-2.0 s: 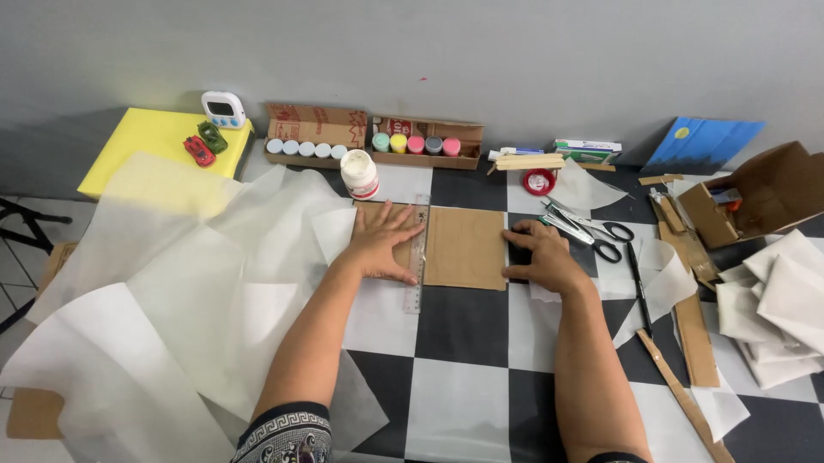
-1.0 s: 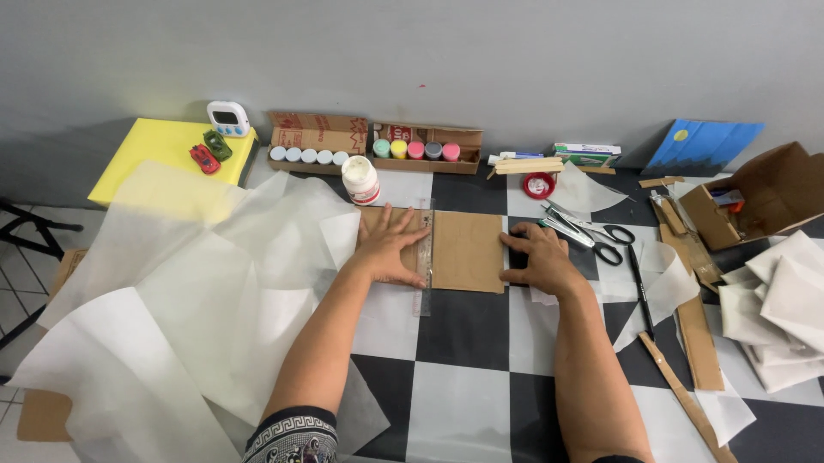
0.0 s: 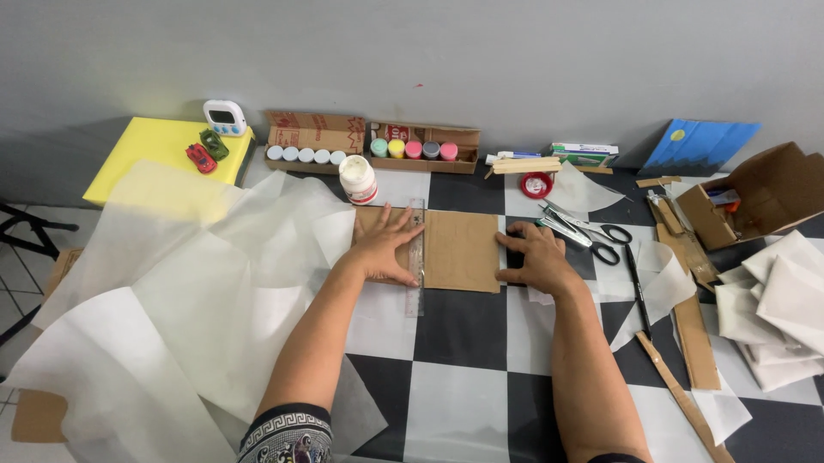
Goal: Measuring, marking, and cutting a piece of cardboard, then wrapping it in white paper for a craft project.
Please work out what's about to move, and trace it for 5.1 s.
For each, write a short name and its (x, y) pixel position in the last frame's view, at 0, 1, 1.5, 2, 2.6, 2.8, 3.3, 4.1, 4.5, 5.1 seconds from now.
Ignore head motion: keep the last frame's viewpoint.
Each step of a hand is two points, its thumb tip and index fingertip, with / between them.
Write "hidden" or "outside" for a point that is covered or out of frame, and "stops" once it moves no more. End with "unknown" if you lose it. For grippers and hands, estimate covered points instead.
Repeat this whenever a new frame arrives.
black pen: (639, 291) (639, 291) (639, 291) (639, 291) (639, 291) (639, 291) (639, 291) (627, 251) (498, 215) (469, 212)
right hand: (496, 279)/(496, 237) (497, 279)/(496, 237) (499, 278)/(497, 237) (498, 279)/(496, 238) (497, 280)/(496, 237) (496, 279)/(496, 238) (545, 233)/(547, 214) (631, 243)/(632, 226) (494, 209)/(506, 202) (455, 206)/(457, 201)

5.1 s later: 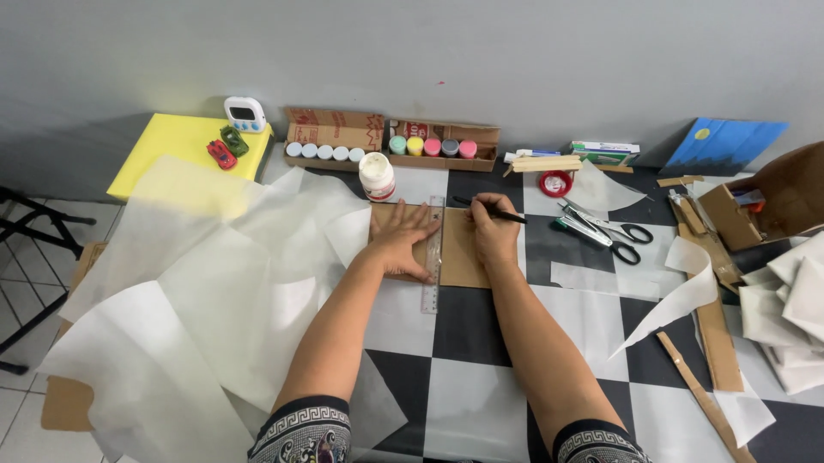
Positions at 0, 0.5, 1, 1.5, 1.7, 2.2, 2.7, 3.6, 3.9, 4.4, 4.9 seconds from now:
clear plastic ruler: (434, 255) (431, 255) (422, 256) (420, 253) (420, 252) (420, 252) (420, 253) (418, 256) (413, 254) (423, 256) (426, 254)
black pen: (491, 210) (488, 213) (483, 209) (474, 212) (475, 211) (476, 211) (471, 215) (479, 224) (464, 221) (462, 300) (573, 274)
left hand: (433, 285)/(441, 222) (431, 283)/(442, 220) (430, 282)/(439, 219) (429, 282)/(437, 219) (429, 282)/(437, 218) (429, 282)/(438, 218) (430, 282)/(437, 218) (431, 282)/(438, 218) (429, 282)/(439, 218) (435, 279)/(441, 218) (391, 242)/(387, 227)
right hand: (475, 203)/(477, 199) (478, 207)/(468, 202) (471, 205)/(469, 200) (463, 207)/(461, 204) (466, 206)/(463, 203) (466, 206)/(463, 203) (460, 211)/(457, 207) (468, 221)/(465, 215) (455, 219)/(452, 214) (452, 298)/(448, 293) (563, 273)/(579, 260)

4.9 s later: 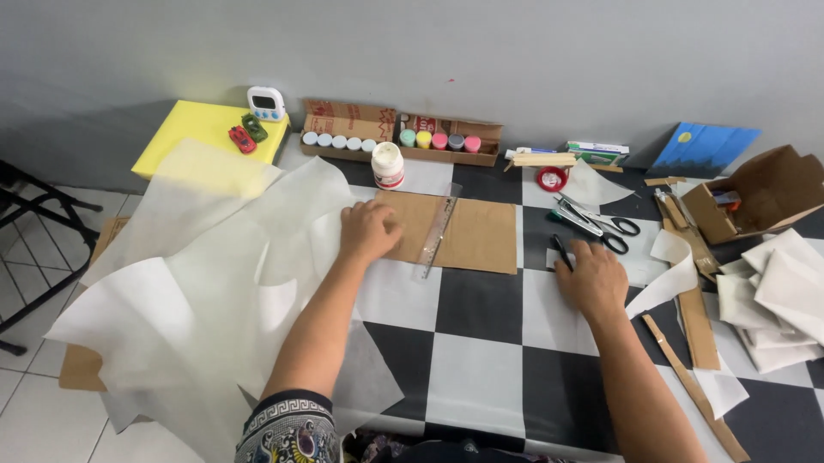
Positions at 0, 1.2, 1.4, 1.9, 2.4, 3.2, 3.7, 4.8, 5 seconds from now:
brown cardboard sheet: (444, 233) (508, 203) (479, 203) (483, 190) (480, 184) (485, 184) (486, 184) (469, 231) (465, 199)
black pen: (566, 260) (608, 249) (617, 247) stops
black-handled scissors: (600, 223) (600, 223) (600, 223) (604, 239) (647, 226) (534, 247) (517, 272) (590, 276) (584, 266)
left hand: (398, 227)/(394, 214) (480, 243)/(476, 239) (468, 221)/(473, 230) (474, 223)/(483, 224) (472, 216)/(479, 220) (474, 215)/(479, 219) (476, 211)/(478, 213) (455, 249)/(460, 251) (457, 228)/(459, 230)
right hand: (557, 260)/(572, 249) (583, 232)/(586, 222) (623, 239)/(626, 230) (624, 252)/(623, 242) (628, 238)/(653, 225) (544, 269)/(524, 253) (525, 288)/(510, 283) (591, 291)/(596, 270) (574, 281)/(578, 262)

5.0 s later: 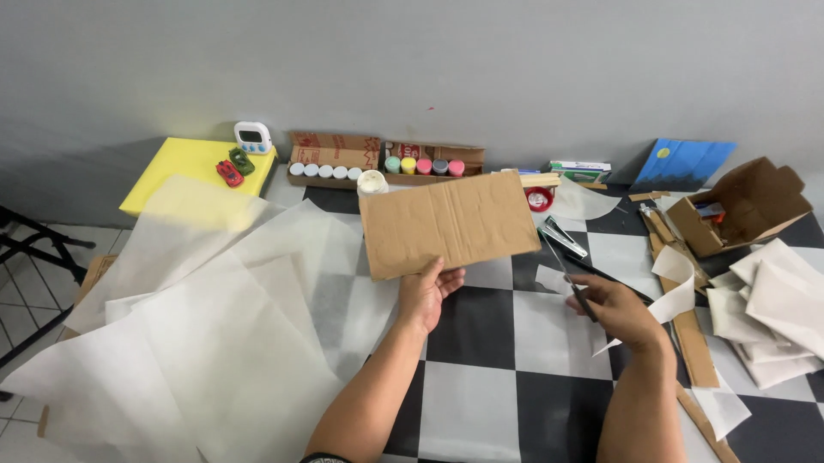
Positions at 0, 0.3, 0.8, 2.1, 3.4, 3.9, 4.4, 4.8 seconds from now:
brown cardboard sheet: (449, 224) (462, 200) (463, 196) (476, 203) (491, 209) (496, 211) (488, 210) (448, 201)
black-handled scissors: (573, 286) (501, 280) (488, 264) (492, 257) (503, 255) (508, 256) (503, 252) (516, 265)
left hand: (443, 253)/(445, 254) (461, 235)/(452, 227) (462, 233)/(454, 225) (473, 244)/(464, 235) (482, 253)/(472, 242) (489, 255)/(479, 244) (484, 256)/(474, 247) (452, 231)/(451, 234)
right hand: (563, 302)/(565, 282) (488, 300)/(488, 284) (474, 281)/(472, 265) (477, 277)/(482, 266) (482, 276)/(489, 267) (483, 274)/(496, 275) (487, 270)/(489, 273) (521, 287)/(504, 287)

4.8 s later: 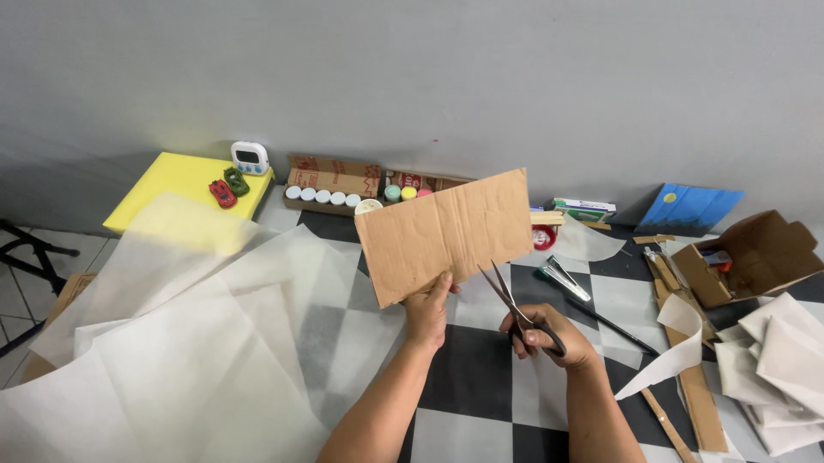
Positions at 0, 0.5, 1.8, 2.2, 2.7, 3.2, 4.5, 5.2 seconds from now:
brown cardboard sheet: (447, 238) (495, 256) (495, 266) (496, 266) (476, 267) (469, 268) (475, 273) (474, 276)
black-handled scissors: (516, 311) (507, 297) (511, 295) (517, 295) (520, 296) (521, 297) (529, 294) (529, 286)
left hand: (450, 270)/(449, 273) (484, 296)/(481, 299) (488, 303)/(489, 310) (493, 306)/(491, 309) (497, 307)/(497, 312) (500, 307)/(500, 314) (509, 312)/(506, 326) (506, 317)/(510, 317)
right hand: (521, 337)/(503, 332) (484, 321)/(488, 307) (489, 312)/(491, 302) (492, 319)/(501, 298) (487, 326)/(497, 301) (486, 326)/(495, 304) (510, 318)/(511, 300) (508, 312)/(510, 301)

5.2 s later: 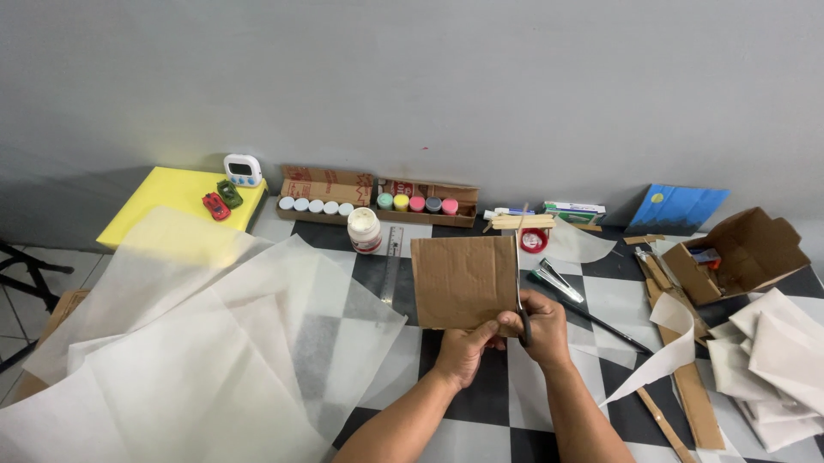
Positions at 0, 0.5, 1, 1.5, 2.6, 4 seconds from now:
brown cardboard sheet: (466, 282) (409, 275) (526, 301) (614, 289) (624, 300) (624, 300)
black-handled scissors: (520, 289) (564, 285) (562, 293) (560, 302) stops
large translucent white paper sheet: (228, 365) (228, 365) (228, 365) (231, 407) (328, 403) (345, 389)
left hand: (498, 321)/(503, 321) (445, 289)/(460, 299) (524, 346)/(520, 362) (417, 328)/(390, 302) (349, 361)/(336, 328) (261, 338)/(238, 316)
right hand: (501, 316)/(503, 306) (559, 308)/(579, 274) (577, 292)/(577, 272) (620, 278)/(635, 268) (496, 351)/(484, 343) (510, 290)/(520, 282)

